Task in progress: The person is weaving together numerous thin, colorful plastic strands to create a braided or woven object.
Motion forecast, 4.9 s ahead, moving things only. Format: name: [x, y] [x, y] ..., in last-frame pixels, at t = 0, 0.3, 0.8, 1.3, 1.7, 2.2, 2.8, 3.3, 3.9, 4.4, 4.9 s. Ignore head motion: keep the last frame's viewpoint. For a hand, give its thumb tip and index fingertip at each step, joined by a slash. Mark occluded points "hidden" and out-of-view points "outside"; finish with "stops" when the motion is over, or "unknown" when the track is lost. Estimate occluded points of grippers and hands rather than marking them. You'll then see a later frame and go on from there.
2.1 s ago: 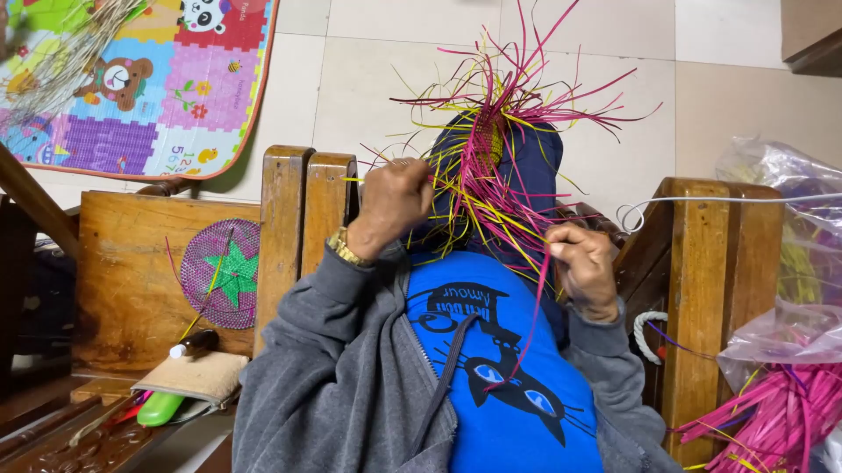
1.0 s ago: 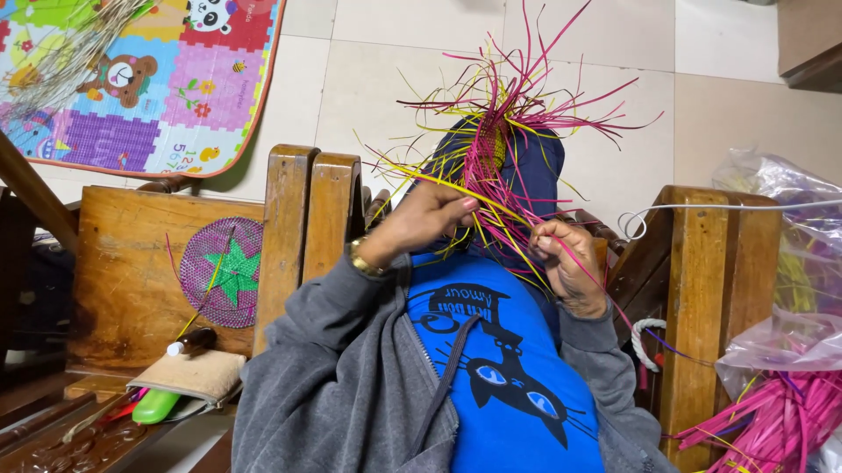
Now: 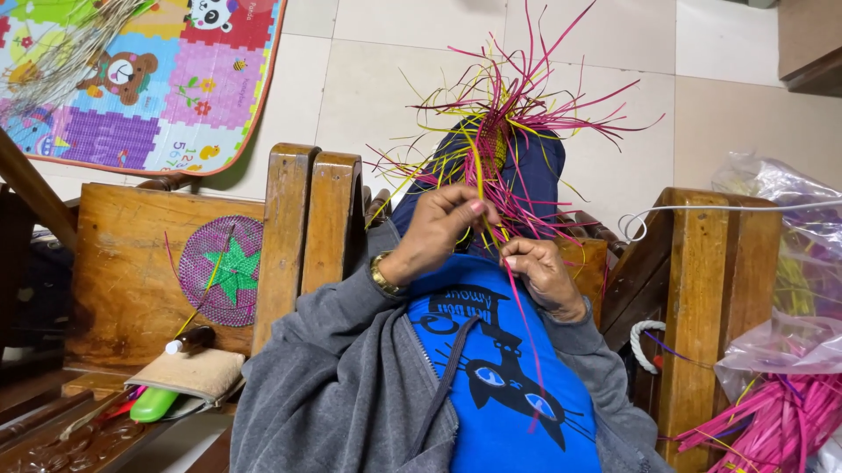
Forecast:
pink and yellow woven piece: [489, 150] [489, 150] [489, 150] [499, 133] [492, 140] [489, 140] [492, 140] [492, 142] [490, 149] [492, 138] [493, 138]
pink plastic strand: [525, 322] [560, 329] [742, 193] [648, 114] [604, 102] [551, 147] [526, 162] [532, 160] [527, 157] hidden hidden
yellow plastic strand: [479, 177] [395, 118] [470, 144] hidden hidden hidden hidden hidden hidden hidden hidden
left hand: [484, 202]/[492, 205] [402, 153]/[408, 159] [419, 147]/[427, 154] [477, 126]/[481, 126] [475, 130]/[475, 133] [475, 136]/[480, 138] stops
right hand: [506, 262]/[501, 264] [503, 263]/[499, 266] [611, 167]/[602, 172] [549, 130]/[547, 132] [526, 114]/[523, 111] [495, 128]/[500, 126] [490, 128]/[491, 127] [489, 133]/[488, 135] [486, 138]/[486, 140] [499, 121]/[498, 111] [496, 127]/[501, 125]

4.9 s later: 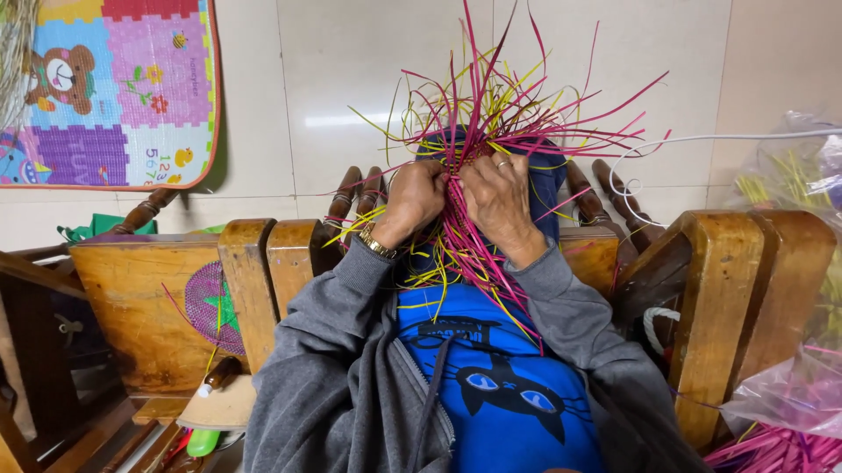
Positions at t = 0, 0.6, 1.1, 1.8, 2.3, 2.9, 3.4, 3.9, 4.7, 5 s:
right hand: [460, 181]/[464, 179] [584, 131]/[583, 136] [601, 124]/[585, 133] [469, 171]/[471, 165] [456, 178]/[467, 173] [449, 169]/[451, 171] [448, 175]/[446, 176] [455, 187]/[456, 191] [458, 179]/[452, 178] [459, 175]/[455, 175]

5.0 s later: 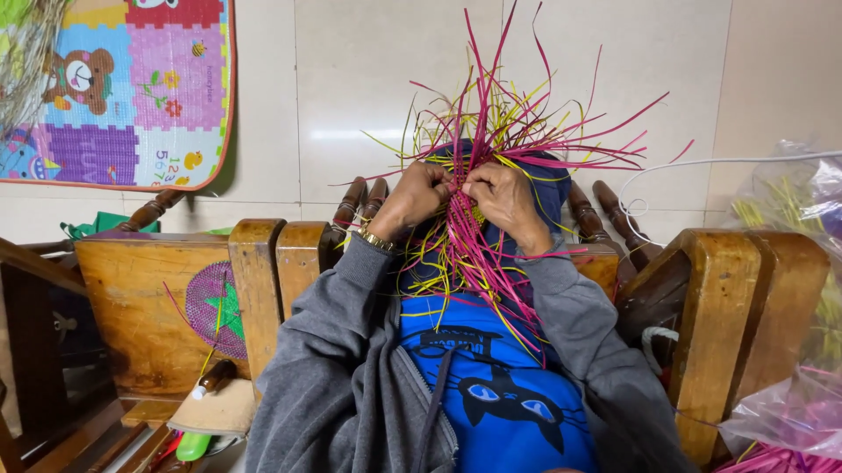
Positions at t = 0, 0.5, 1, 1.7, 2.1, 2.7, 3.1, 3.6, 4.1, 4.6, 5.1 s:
left hand: [449, 191]/[457, 191] [448, 179]/[451, 178] [456, 189]/[452, 188] [404, 193]/[401, 189] [431, 188]/[432, 186] [444, 191]/[451, 195] [445, 191]/[453, 196] [449, 189]/[458, 188] [458, 189]/[458, 190] [452, 185]/[455, 191] [454, 182]/[458, 184]

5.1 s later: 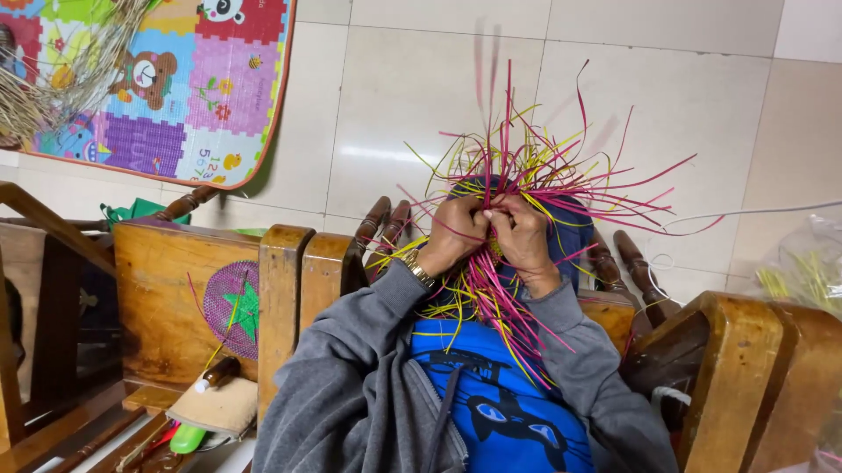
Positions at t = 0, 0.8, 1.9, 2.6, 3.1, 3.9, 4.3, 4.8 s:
pink and yellow woven piece: [489, 223] [496, 225] [502, 222] [506, 219] [500, 219] [507, 211] [510, 210] [494, 224]
left hand: [481, 212]/[484, 214] [476, 220]/[479, 226] [484, 226]/[490, 223] [477, 226]/[481, 234] [493, 223]/[492, 225] [481, 211]/[478, 219] [475, 215]/[475, 225] [482, 216]/[485, 217]
right hand: [487, 209]/[491, 203] [496, 225]/[493, 227] [510, 224]/[521, 213] [498, 257]/[498, 265] [503, 224]/[497, 218] [474, 219]/[468, 221] [473, 244]/[471, 245] [486, 213]/[489, 200]

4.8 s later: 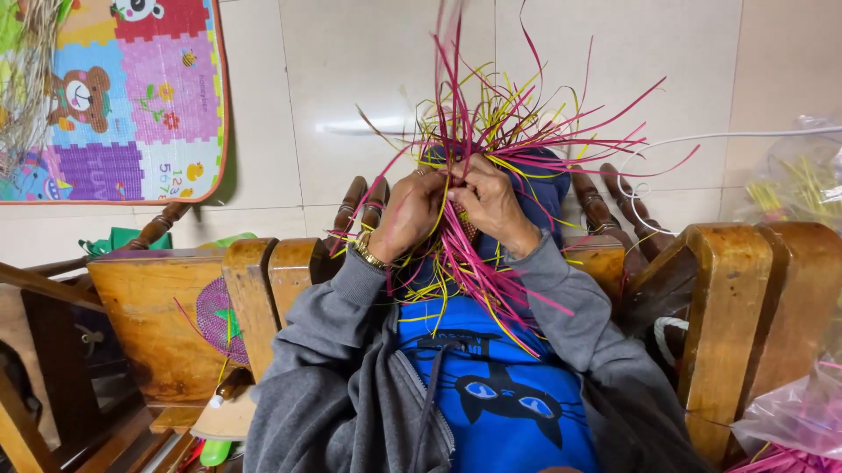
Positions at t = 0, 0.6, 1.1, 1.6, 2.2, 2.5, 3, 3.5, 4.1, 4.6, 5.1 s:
left hand: [445, 191]/[449, 191] [436, 191]/[444, 196] [447, 192]/[446, 190] [454, 188]/[454, 196] [454, 189]/[457, 186] [452, 188]/[452, 200] [461, 189]/[455, 201] [465, 188]/[458, 200] [465, 191]/[462, 203] [463, 192]/[461, 203] [461, 186]/[453, 195]
right hand: [448, 187]/[448, 174] [449, 193]/[447, 195] [454, 176]/[457, 177] [460, 198]/[452, 203] [459, 185]/[460, 180] [459, 210]/[459, 210] [477, 193]/[482, 189] [475, 198]/[480, 179] [486, 188]/[480, 172] [475, 174]/[477, 172] [467, 169]/[459, 169]

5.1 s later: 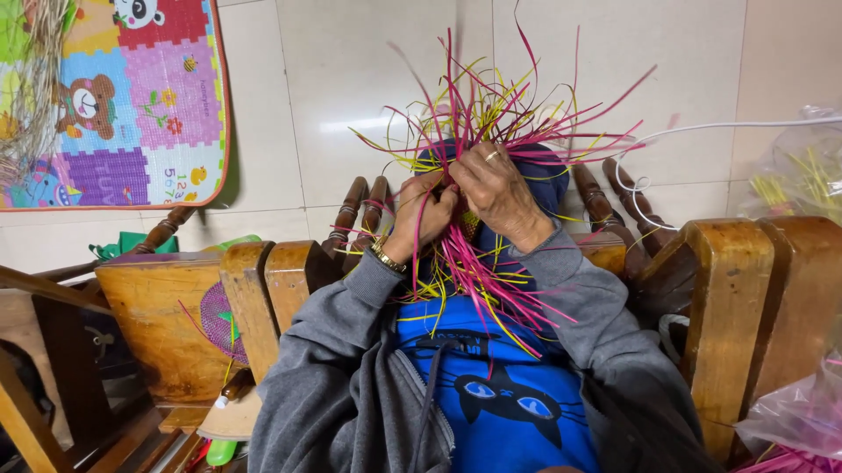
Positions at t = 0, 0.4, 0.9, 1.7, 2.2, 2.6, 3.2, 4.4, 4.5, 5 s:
left hand: [456, 186]/[449, 195] [458, 188]/[457, 176] [456, 197]/[460, 191] [461, 185]/[436, 197] [431, 189]/[447, 188] [447, 186]/[441, 204] [444, 186]/[448, 194] [450, 187]/[448, 198] [453, 186]/[451, 199] [457, 187]/[453, 195]
right hand: [460, 169]/[451, 169] [460, 180]/[465, 181] [465, 203]/[461, 203] [384, 247]/[378, 251] [454, 188]/[445, 175] [449, 196]/[447, 197] [458, 188]/[446, 196] [462, 184]/[460, 179] [460, 186]/[455, 177] [463, 168]/[461, 170]

